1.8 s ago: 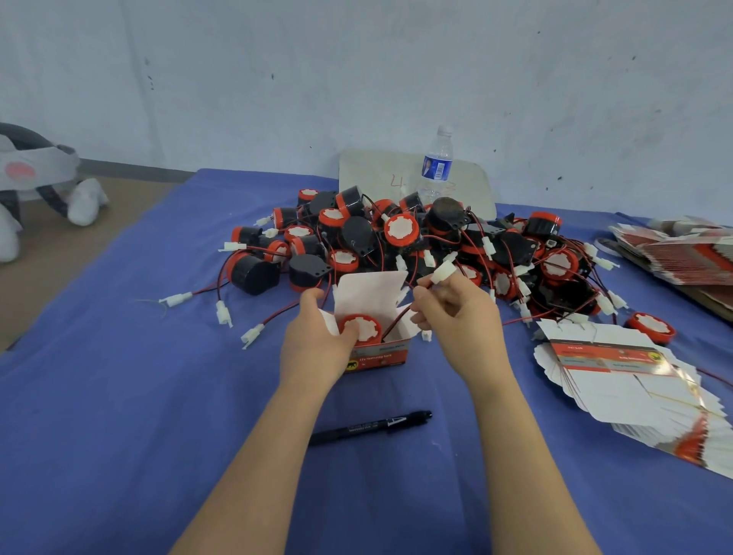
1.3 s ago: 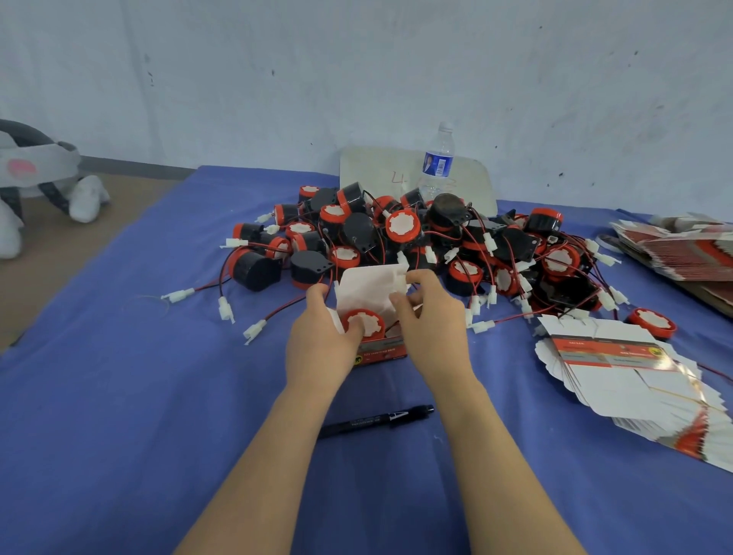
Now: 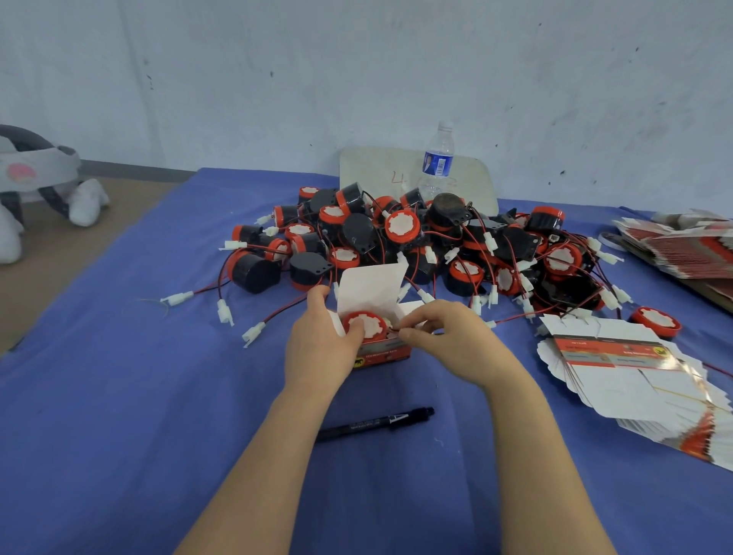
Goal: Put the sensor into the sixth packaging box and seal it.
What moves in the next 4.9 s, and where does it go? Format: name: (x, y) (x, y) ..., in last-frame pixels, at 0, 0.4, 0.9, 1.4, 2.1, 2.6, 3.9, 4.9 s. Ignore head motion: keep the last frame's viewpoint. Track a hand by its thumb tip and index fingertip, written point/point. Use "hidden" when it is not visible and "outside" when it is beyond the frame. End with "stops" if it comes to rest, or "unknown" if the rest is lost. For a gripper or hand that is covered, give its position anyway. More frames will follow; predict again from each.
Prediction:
left hand: (359, 315)/(326, 280) (361, 315)/(331, 280) (362, 314)/(333, 279) (361, 314)/(326, 280) (367, 316)/(332, 290) (355, 315)/(346, 284) (379, 326)/(361, 323) (382, 323)/(359, 312)
right hand: (397, 329)/(394, 333) (397, 306)/(399, 310) (399, 319)/(411, 322) (420, 316)/(411, 329) (397, 339)/(398, 357) (422, 296)/(434, 286) (403, 321)/(411, 321) (430, 283)/(417, 277)

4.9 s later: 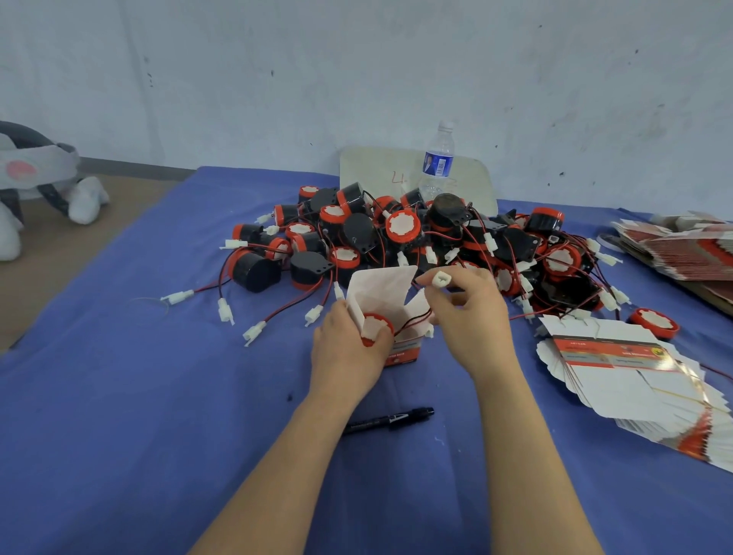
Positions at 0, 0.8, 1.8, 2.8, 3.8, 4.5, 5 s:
left hand: (383, 322)/(360, 312) (385, 323)/(358, 307) (390, 323)/(359, 309) (387, 324)/(360, 309) (388, 323)/(363, 304) (387, 322)/(362, 309) (367, 309)/(377, 294)
right hand: (431, 284)/(419, 277) (413, 296)/(408, 287) (401, 301)/(390, 292) (414, 307)/(405, 299) (413, 301)/(402, 300) (406, 326)/(382, 318) (443, 298)/(443, 274)

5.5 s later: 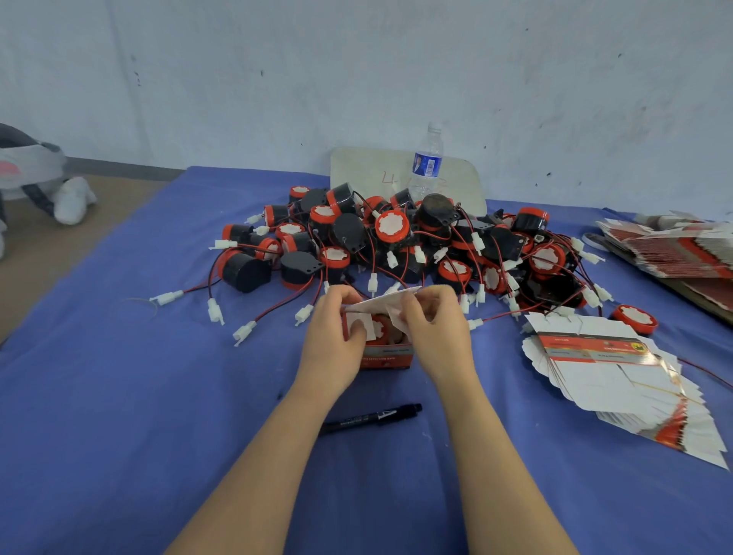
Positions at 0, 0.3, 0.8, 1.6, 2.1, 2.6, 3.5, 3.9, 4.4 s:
left hand: (358, 319)/(367, 304) (354, 313)/(360, 306) (368, 319)/(381, 317) (375, 328)/(379, 307) (368, 313)/(381, 311) (370, 325)/(380, 310) (381, 328)/(382, 313) (386, 336)/(392, 321) (373, 328)/(363, 290)
right hand: (406, 293)/(409, 295) (394, 306)/(391, 308) (385, 343)/(385, 313) (384, 331)/(384, 311) (388, 324)/(381, 310) (385, 333)/(379, 313) (401, 350)/(390, 313) (396, 342)/(387, 323) (398, 336)/(391, 313)

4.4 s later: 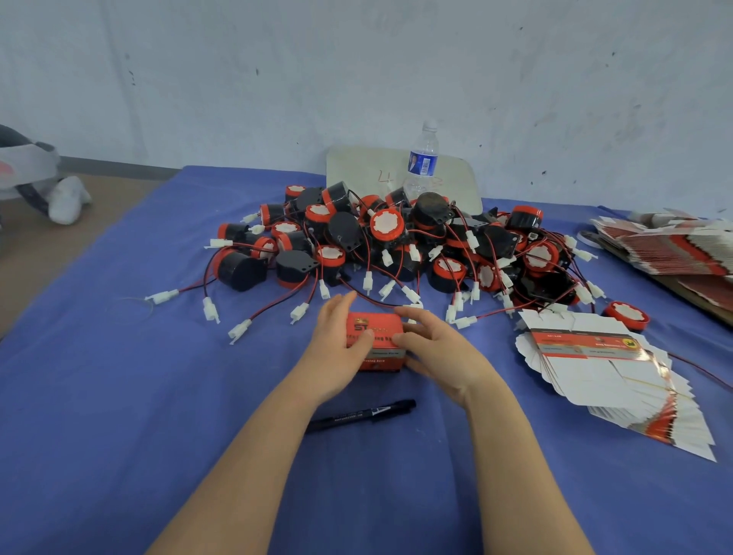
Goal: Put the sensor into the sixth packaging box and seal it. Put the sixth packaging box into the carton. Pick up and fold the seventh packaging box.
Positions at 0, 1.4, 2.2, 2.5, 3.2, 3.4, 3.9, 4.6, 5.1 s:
red and white packaging box: (585, 354) (585, 354) (590, 352) (607, 323) (330, 260) (333, 278) (361, 288) (361, 293) (371, 299)

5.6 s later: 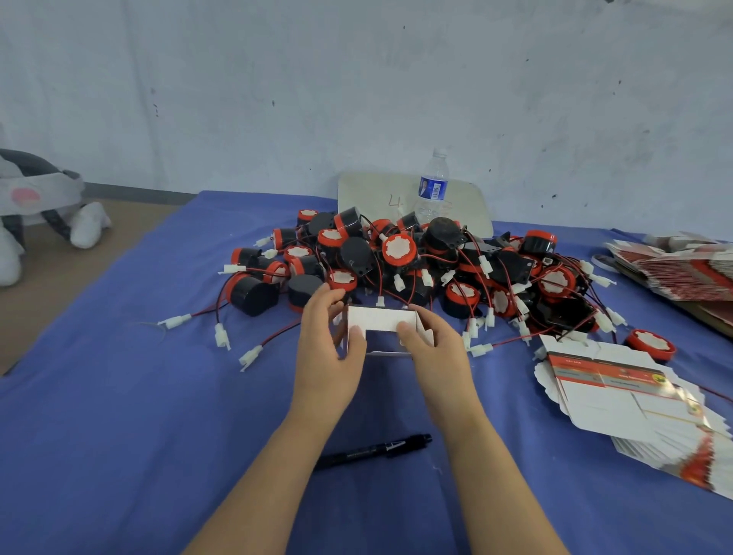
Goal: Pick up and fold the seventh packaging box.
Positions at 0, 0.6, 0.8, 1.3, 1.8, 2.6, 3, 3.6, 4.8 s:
red and white packaging box: (384, 330) (360, 320) (379, 334) (387, 333) (385, 339) (360, 335) (388, 339) (361, 330) (365, 331)
left hand: (356, 324)/(353, 293) (335, 318)/(329, 283) (352, 322)/(353, 284) (377, 317)/(368, 281) (365, 326)/(359, 291) (345, 331)/(336, 291) (368, 340)/(364, 288) (356, 323)/(339, 292) (352, 330)/(340, 295)
right hand: (402, 321)/(406, 301) (388, 313)/(383, 299) (384, 331)/(388, 335) (394, 335)/(393, 315) (385, 352)/(386, 321) (393, 353)/(378, 313) (400, 346)/(404, 312) (376, 336)/(373, 308) (375, 334)/(387, 302)

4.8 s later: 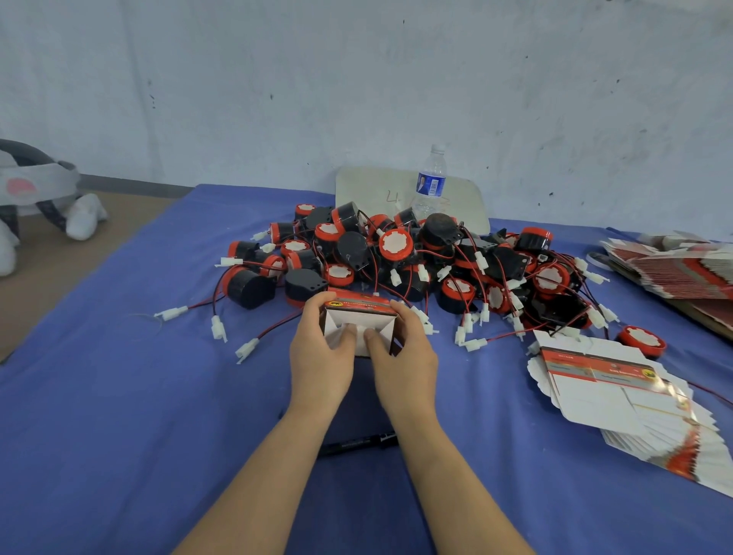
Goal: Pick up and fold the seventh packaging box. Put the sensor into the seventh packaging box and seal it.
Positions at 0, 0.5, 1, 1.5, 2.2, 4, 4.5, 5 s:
red and white packaging box: (361, 324) (365, 312) (376, 320) (395, 335) (379, 335) (361, 343) stops
round red and black wired sensor: (302, 285) (302, 285) (302, 285) (302, 285) (302, 285) (302, 285) (302, 285) (261, 292)
left hand: (348, 323)/(337, 288) (320, 280)/(332, 278) (362, 321)/(341, 289) (347, 317)/(363, 310) (340, 321)/(346, 296) (326, 325)/(325, 316) unknown
right hand: (370, 327)/(383, 296) (397, 303)/(394, 303) (387, 312)/(391, 317) (419, 305)/(405, 299) (422, 324)/(415, 299) (338, 359)/(350, 373) unknown

